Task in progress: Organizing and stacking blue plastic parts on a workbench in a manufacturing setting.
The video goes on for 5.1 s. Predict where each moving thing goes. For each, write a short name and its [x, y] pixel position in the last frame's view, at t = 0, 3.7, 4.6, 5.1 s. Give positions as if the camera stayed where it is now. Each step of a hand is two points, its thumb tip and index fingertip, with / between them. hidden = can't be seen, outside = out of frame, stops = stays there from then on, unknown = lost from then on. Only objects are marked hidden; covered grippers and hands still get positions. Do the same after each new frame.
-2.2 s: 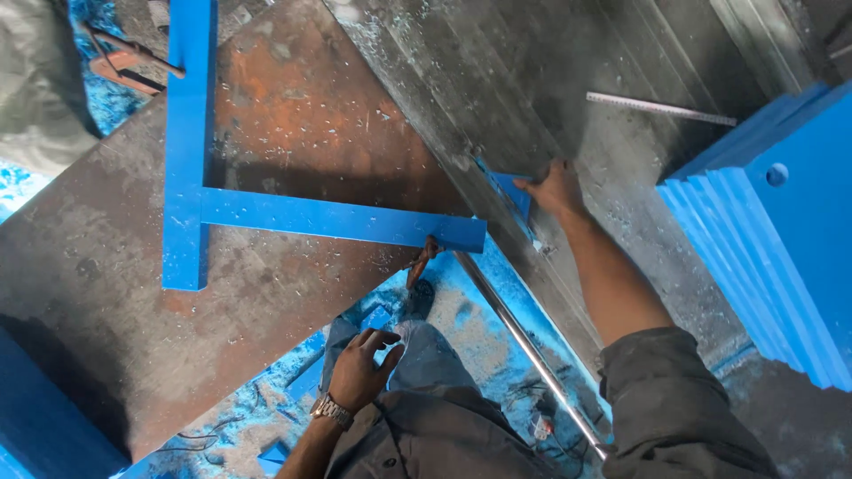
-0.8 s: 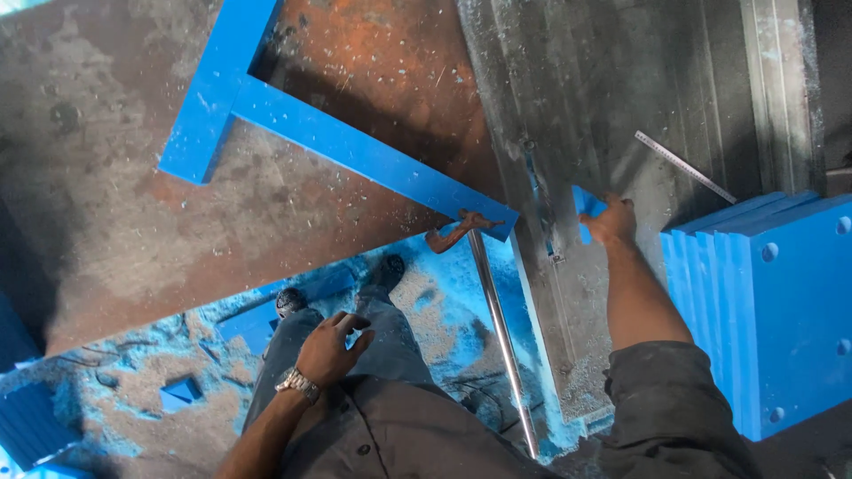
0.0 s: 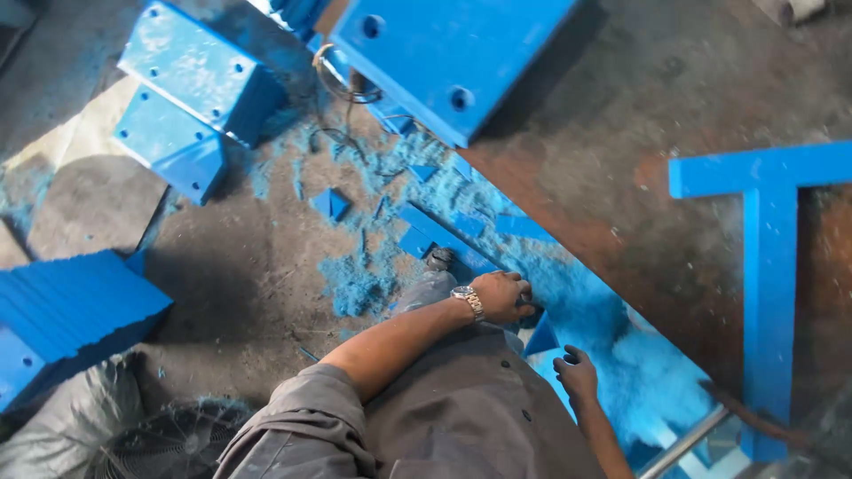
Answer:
stack of blue plates with a cut corner: [446, 51] [298, 115] [117, 155] [128, 160]
left hand: [532, 314]/[527, 298] [116, 165]/[166, 167] outside outside/[24, 116]

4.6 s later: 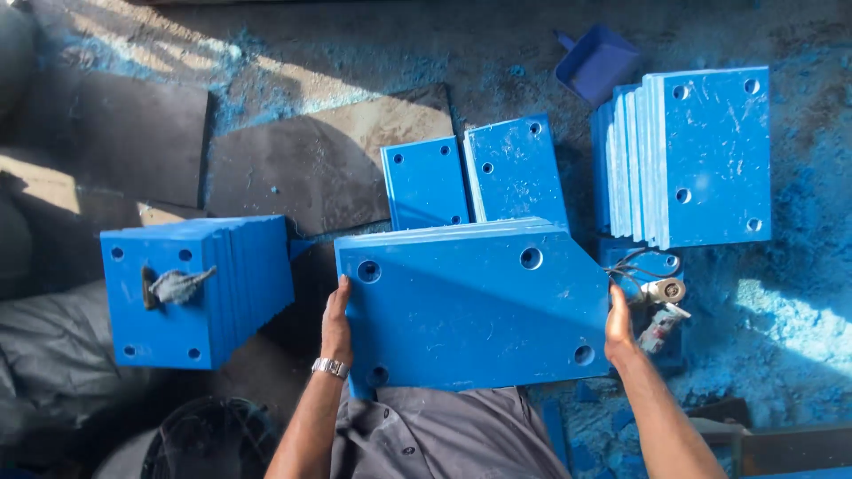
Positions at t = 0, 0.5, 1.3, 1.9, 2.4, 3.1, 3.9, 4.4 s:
stack of blue plates with a cut corner: [473, 309] [425, 249] [423, 197] [433, 189] stops
left hand: [344, 280]/[354, 278] [400, 133]/[390, 149] [404, 133]/[398, 129] [517, 164]/[511, 134] [550, 222]/[549, 210] [641, 432]/[625, 417] outside [667, 427]/[625, 409]
right hand: [619, 282]/[601, 278] [508, 293]/[495, 286] [424, 269]/[418, 270] [440, 344]/[430, 343] [472, 435]/[460, 430] outside outside outside

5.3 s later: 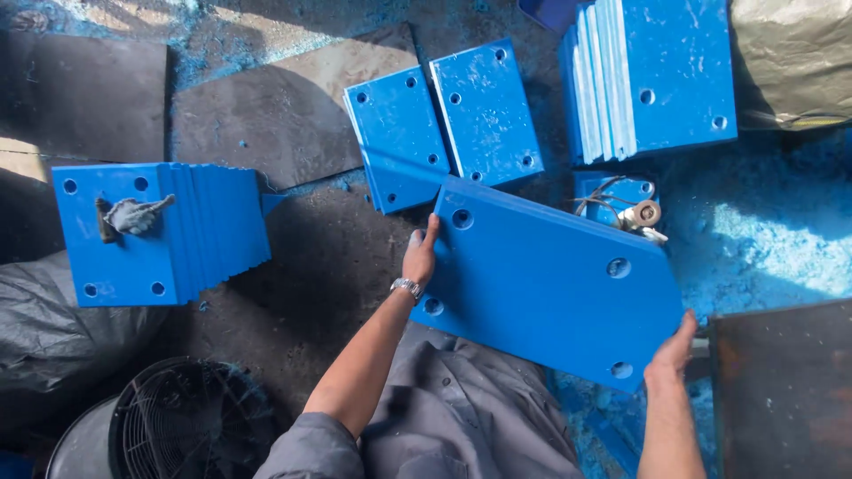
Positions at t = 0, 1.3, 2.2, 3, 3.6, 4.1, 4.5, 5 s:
stack of blue plates with a cut corner: [552, 283] [400, 126] [472, 131] stops
rusty sliding saw table with blue T-shaped guide: [785, 392] [785, 392] [785, 392] [785, 392] [785, 392] [785, 392] [785, 392] [775, 434]
left hand: [434, 219]/[416, 229] [362, 98]/[356, 87] [436, 238]/[425, 237] [507, 432]/[498, 420] outside outside outside outside
right hand: [696, 309]/[673, 298] [406, 203]/[399, 213] [418, 364]/[410, 363] outside outside outside outside outside

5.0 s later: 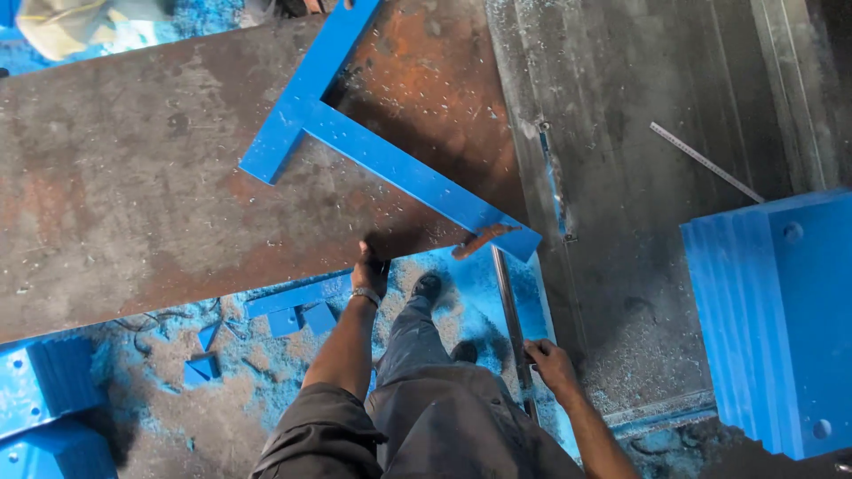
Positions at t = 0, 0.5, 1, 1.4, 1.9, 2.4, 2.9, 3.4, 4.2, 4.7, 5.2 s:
rectangular blue plate with four holes: [815, 319] [815, 319] [815, 319] [815, 319] [815, 319] [765, 169] [724, 162] [649, 252] [477, 150] [470, 137] [506, 134]
rusty sliding saw table with blue T-shaped guide: [233, 173] [214, 170] [218, 165] [241, 161] [264, 148] [317, 98] stops
left hand: [357, 241]/[373, 240] [421, 239]/[410, 228] [450, 185]/[455, 171] [399, 193]/[362, 159] [398, 230]/[351, 179] [390, 236]/[344, 182] [369, 230]/[341, 189] [579, 94]/[578, 116] [376, 109]/[382, 114] [376, 118]/[351, 98] [371, 103]/[351, 86]
right hand: [527, 341]/[524, 346] [489, 275]/[493, 278] [494, 274]/[496, 279] [515, 271]/[515, 278] [589, 260]/[591, 264] [765, 239]/[775, 285] [708, 219]/[713, 227] [644, 328]/[652, 327] [537, 176]/[546, 162] [515, 183]/[525, 176] [541, 179]/[551, 174]

